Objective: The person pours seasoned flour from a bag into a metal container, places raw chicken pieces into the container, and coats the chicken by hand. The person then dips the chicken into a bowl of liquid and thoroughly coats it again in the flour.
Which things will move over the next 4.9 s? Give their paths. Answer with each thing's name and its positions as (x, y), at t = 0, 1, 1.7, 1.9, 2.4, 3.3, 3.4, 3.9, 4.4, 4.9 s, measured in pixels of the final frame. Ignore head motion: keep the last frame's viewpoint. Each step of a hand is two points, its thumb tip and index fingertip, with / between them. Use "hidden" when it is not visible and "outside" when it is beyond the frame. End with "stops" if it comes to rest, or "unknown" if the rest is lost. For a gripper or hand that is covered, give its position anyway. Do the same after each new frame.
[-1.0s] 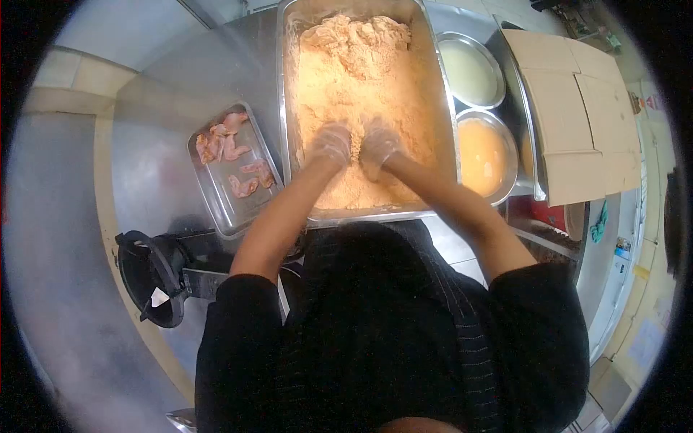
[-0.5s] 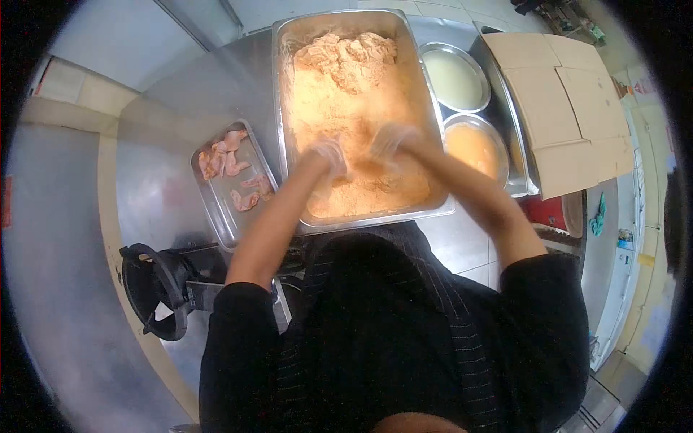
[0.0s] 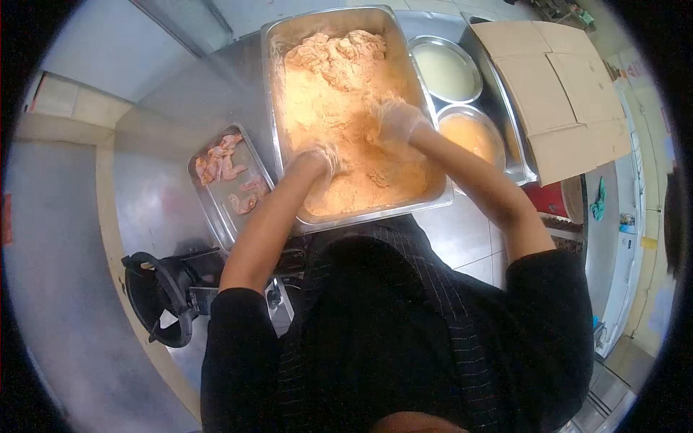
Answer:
flour-coated chicken piece: hidden hidden hidden hidden hidden (340, 178) (344, 176) (338, 179) (340, 165) (343, 147)
left hand: (339, 168)/(339, 163) (343, 170)/(337, 169) (330, 185)/(326, 183) (336, 181)/(331, 178) (335, 180)/(331, 177) (332, 180)/(328, 177) (331, 179)/(328, 176) (330, 182)/(327, 178) (328, 177)/(323, 171) (337, 135)/(332, 136)
right hand: (376, 129)/(379, 119) (372, 177)/(375, 171) (378, 179)/(380, 176) (379, 189)/(380, 185) (369, 175)/(372, 169) (365, 177)/(366, 173) (366, 183)/(368, 179) (370, 166)/(372, 160) (388, 160)/(389, 157) (383, 129)/(381, 125)

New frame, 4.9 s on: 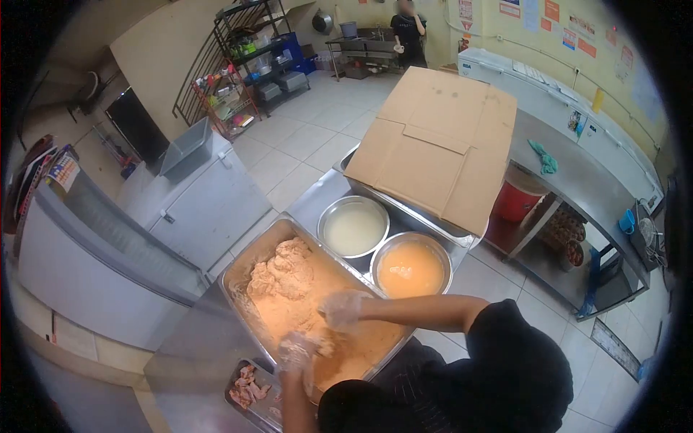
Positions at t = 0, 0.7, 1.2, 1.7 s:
flour-coated chicken piece: (324, 313) hidden hidden (342, 318)
left hand: (310, 338)/(308, 339) (345, 345)/(327, 334) (345, 360)/(328, 354) (355, 342)/(346, 336)
right hand: (336, 314)/(334, 312) (345, 331)/(342, 324) (347, 340)/(347, 334) (340, 319)/(334, 306)

